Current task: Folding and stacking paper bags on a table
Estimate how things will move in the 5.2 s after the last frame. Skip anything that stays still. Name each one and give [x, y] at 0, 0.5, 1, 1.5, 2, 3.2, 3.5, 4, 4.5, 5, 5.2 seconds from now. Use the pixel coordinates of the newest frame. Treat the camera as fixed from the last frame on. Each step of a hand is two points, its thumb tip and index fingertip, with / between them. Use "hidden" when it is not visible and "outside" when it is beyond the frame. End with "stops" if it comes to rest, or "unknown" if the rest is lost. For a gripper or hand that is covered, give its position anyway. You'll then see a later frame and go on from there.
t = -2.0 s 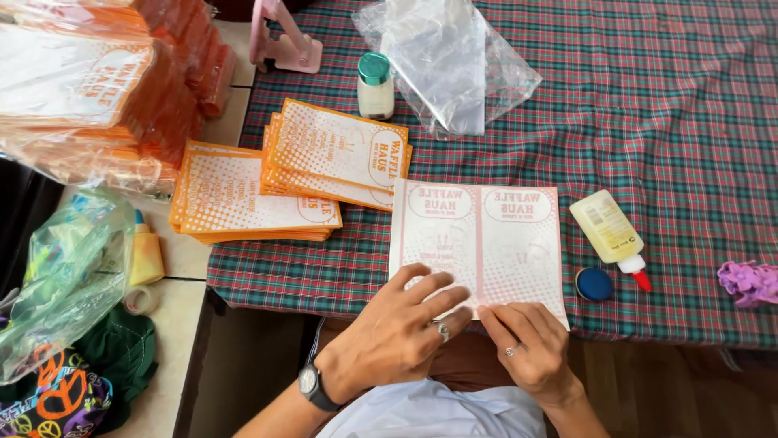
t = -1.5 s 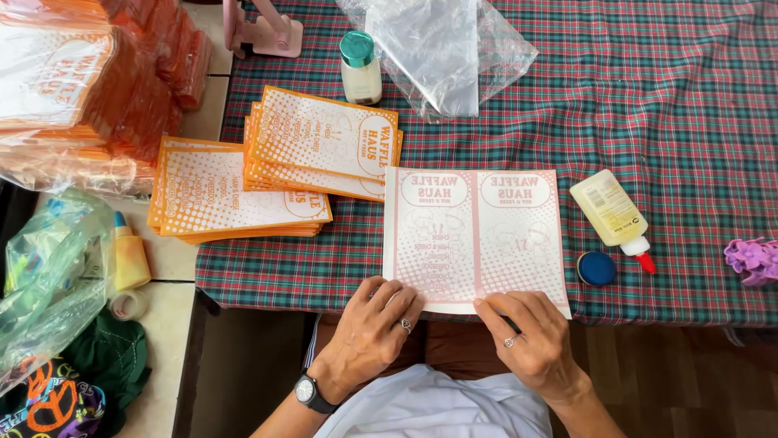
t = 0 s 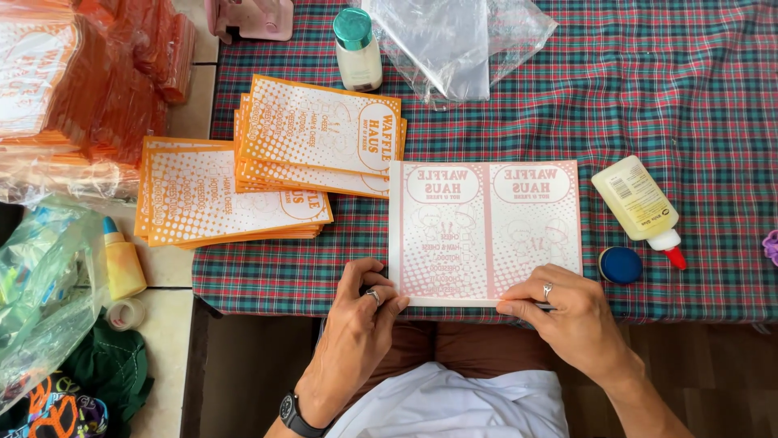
small round blue container: [620, 264] [620, 264] [620, 264] [620, 264] [620, 264] [620, 264] [620, 264] [620, 264] [587, 304] [517, 306] [542, 307]
left hand: [401, 296]/[396, 300] [402, 293]/[395, 302] [402, 292]/[390, 302] [393, 303]/[410, 297] [428, 340]/[444, 301] [436, 324]/[502, 299] [438, 326]/[500, 300] [445, 332]/[497, 301] [450, 333]/[497, 299] [451, 333]/[494, 298] [424, 341]/[446, 311]
right hand: [499, 307]/[505, 301] [497, 302]/[503, 299] [497, 302]/[504, 296] [497, 302]/[510, 298] [501, 303]/[527, 300] [553, 305]/[564, 298] [567, 301]/[572, 286] [618, 276]/[639, 264] [572, 322]/[567, 293] [525, 319]/[517, 291] [533, 322]/[525, 292]

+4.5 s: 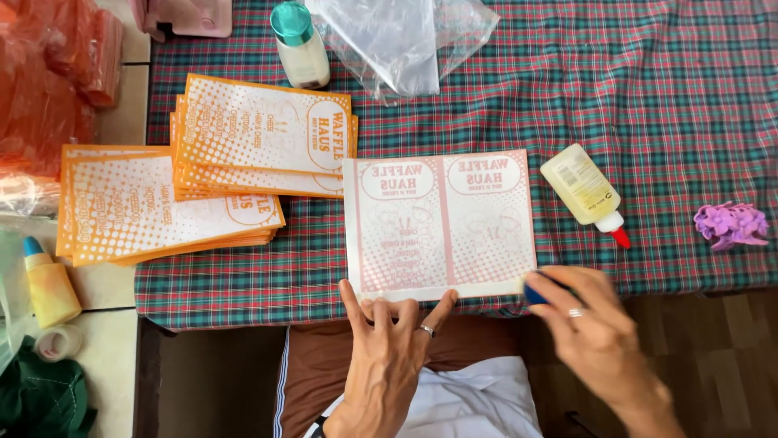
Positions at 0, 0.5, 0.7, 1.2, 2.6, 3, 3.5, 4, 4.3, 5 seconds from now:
small round blue container: [542, 290] [478, 296] [502, 296] [478, 296] [405, 306] [408, 304] [322, 292] [312, 289] [305, 286] [289, 281]
left hand: [412, 330]/[454, 292] [413, 330]/[452, 291] [385, 341]/[406, 309] [407, 336]/[402, 299] [407, 342]/[400, 295] [431, 325]/[411, 305] [345, 309]/[326, 296] [346, 315]/[334, 295] [353, 303]/[343, 290] [373, 327]/[378, 319]
right hand: [526, 309]/[520, 281] [483, 309]/[472, 283] [490, 312]/[480, 284] [465, 316]/[453, 283] [396, 319]/[408, 290] [440, 318]/[437, 298] [445, 312]/[439, 298] [446, 312]/[440, 299] [448, 314]/[441, 299] [450, 317]/[454, 303]

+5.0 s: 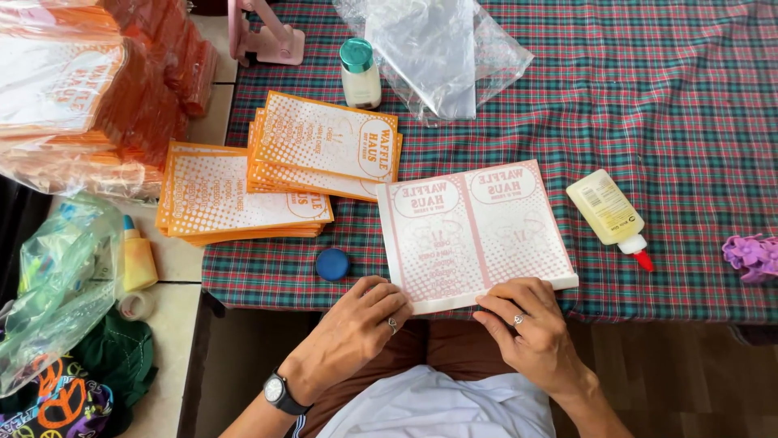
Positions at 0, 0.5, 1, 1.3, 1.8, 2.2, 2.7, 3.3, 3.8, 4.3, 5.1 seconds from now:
unfolded Waffle Haus printed paper sheet: [474, 237] [466, 254] [470, 225] [471, 226] [471, 225] [472, 224] [471, 223] [468, 222] stops
left hand: [405, 312]/[410, 306] [425, 320]/[436, 295] [475, 301]/[479, 294] [477, 304]/[477, 303] [496, 306]/[501, 307] [493, 309]/[501, 308] [519, 300]/[499, 308] [514, 292]/[495, 298] [511, 291]/[493, 296] [508, 291]/[508, 274] [412, 293]/[397, 295]
right hand: [475, 312]/[480, 299] [484, 322]/[478, 314] [531, 307]/[533, 293] [534, 311]/[533, 305] [533, 311]/[533, 302] [536, 310]/[539, 304] [536, 304]/[535, 302] [542, 301]/[542, 303] [535, 300]/[541, 303] [543, 323]/[533, 317] [493, 325]/[488, 305]

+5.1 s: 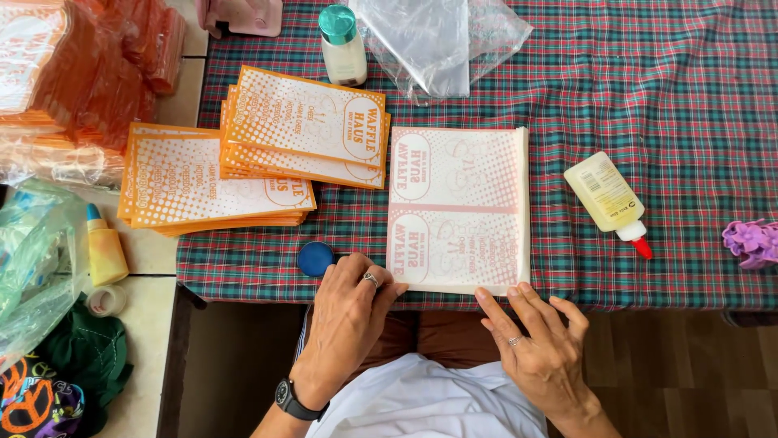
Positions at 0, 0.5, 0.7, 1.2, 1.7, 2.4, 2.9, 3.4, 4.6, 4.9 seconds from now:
small round blue container: [316, 259] [316, 259] [316, 259] [316, 259] [310, 264] [345, 281] [377, 282] [375, 283] [374, 292] [372, 295]
left hand: [402, 283]/[386, 285] [399, 277]/[383, 286] [393, 279]/[383, 275] [386, 292]/[412, 287] [330, 272]/[333, 248] [366, 297]/[373, 270] [398, 293]/[400, 268] [407, 284]/[389, 284] [400, 294]/[387, 282] [388, 292]/[379, 287]
right hand: [487, 315]/[482, 294] [492, 306]/[479, 291] [500, 308]/[480, 289] [506, 312]/[481, 290] [507, 313]/[482, 292] [513, 310]/[484, 291] [510, 309]/[480, 292] [509, 311]/[479, 293] [513, 310]/[478, 296] [512, 315]/[460, 298]

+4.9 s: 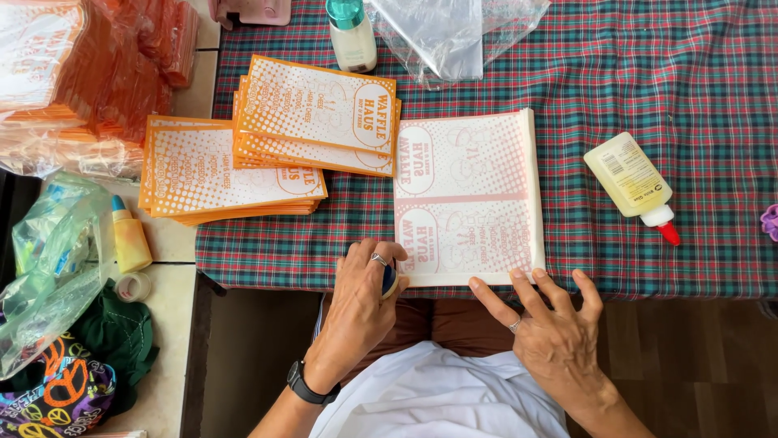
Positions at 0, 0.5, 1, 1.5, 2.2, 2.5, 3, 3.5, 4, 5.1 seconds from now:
small round blue container: [387, 280] [434, 287] [384, 281] [413, 276] hidden hidden hidden hidden [384, 272] hidden
left hand: [402, 277]/[393, 271] [453, 290]/[443, 276] [407, 294]/[407, 269] [435, 286]/[434, 263] [415, 276]/[400, 278] [412, 279]/[395, 284] [411, 268]/[398, 276] [408, 270]/[401, 275] [406, 276]/[394, 258] [467, 305]/[459, 278]

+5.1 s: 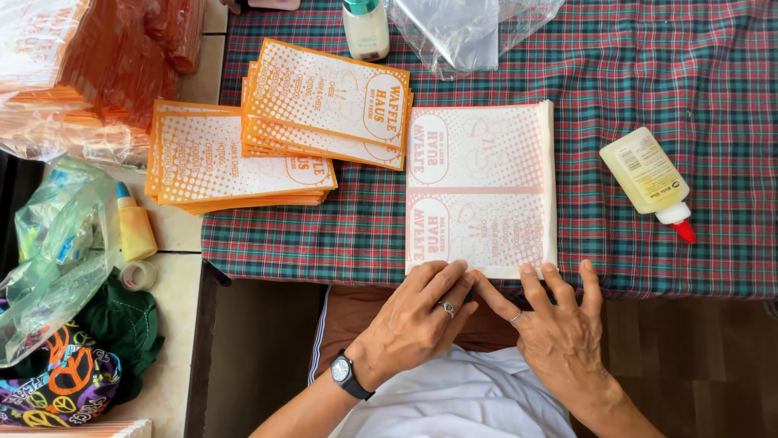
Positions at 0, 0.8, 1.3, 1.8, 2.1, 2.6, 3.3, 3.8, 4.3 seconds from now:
unfolded Waffle Haus printed paper sheet: [480, 190] [481, 190] [485, 188] [486, 188] [485, 190] [487, 196] [488, 196] [467, 210] [468, 210]
small round blue container: hidden [366, 273] [389, 274] [402, 275] [366, 283] [507, 287] [583, 291] [544, 252] [571, 119]
left hand: [478, 302]/[470, 274] [392, 285]/[392, 266] [414, 284]/[412, 266] [429, 288]/[425, 271] [403, 293]/[399, 280] [487, 309]/[479, 276] [471, 299]/[472, 275] [515, 316]/[524, 306] [532, 314]/[531, 312]
right hand: [524, 298]/[479, 279] [546, 294]/[479, 279] [565, 300]/[545, 274] [566, 288]/[537, 271] [571, 304]/[541, 272] [491, 309]/[515, 283] [559, 287]/[576, 276] [520, 251]/[536, 238] [555, 122]/[567, 104]

